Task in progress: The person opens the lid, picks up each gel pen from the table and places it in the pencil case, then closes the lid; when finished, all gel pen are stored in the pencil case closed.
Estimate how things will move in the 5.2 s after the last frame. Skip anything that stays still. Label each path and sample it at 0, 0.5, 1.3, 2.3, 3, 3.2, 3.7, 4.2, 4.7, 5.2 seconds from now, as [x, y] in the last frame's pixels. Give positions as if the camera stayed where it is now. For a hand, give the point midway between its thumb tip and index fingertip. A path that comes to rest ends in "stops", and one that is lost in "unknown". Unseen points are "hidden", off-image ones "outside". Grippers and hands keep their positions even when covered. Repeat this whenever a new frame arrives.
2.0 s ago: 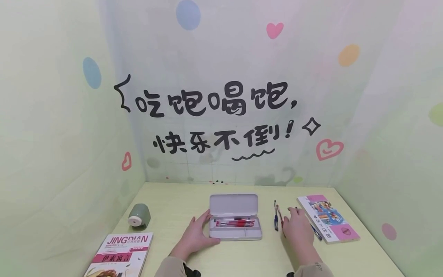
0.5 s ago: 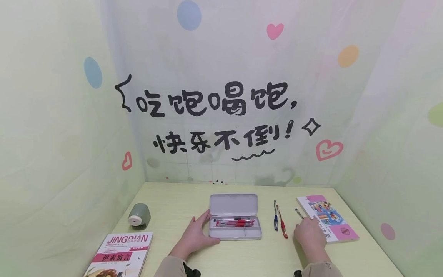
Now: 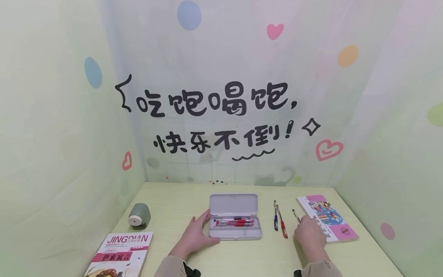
blue gel pen: [302, 223] [296, 218] [246, 213] [233, 221] stops
red gel pen: [282, 222] [282, 222] [282, 222] [282, 222] [282, 222] [282, 222] [282, 222] [284, 221] [283, 216] [266, 204]
right hand: [304, 229] [299, 222] [250, 217] [235, 224] [260, 213] [270, 214] [283, 221] [287, 230] [288, 226] [273, 212]

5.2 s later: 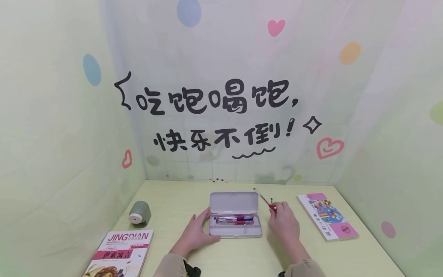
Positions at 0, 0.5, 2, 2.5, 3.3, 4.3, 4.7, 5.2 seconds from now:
red gel pen: [267, 202] [244, 207] [235, 216] [235, 215] [235, 215] [235, 215] [235, 215] hidden
blue gel pen: [272, 202] [272, 202] [272, 202] [272, 202] [276, 213] [272, 201] [247, 201] [234, 215]
right hand: [274, 210] [254, 213] [246, 215] [271, 213] [281, 222] [278, 212] [259, 210] [247, 218]

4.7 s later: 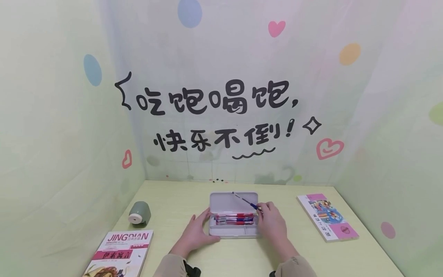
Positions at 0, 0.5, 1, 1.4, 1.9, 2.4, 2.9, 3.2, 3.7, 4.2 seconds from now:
blue gel pen: [247, 202] [234, 215] [234, 218] [234, 218] [234, 218] [234, 218] [234, 218] [234, 218] hidden hidden
right hand: [259, 211] [247, 219] [246, 221] [245, 207] [253, 189] [253, 192] [254, 198] [255, 206] [255, 222] unknown

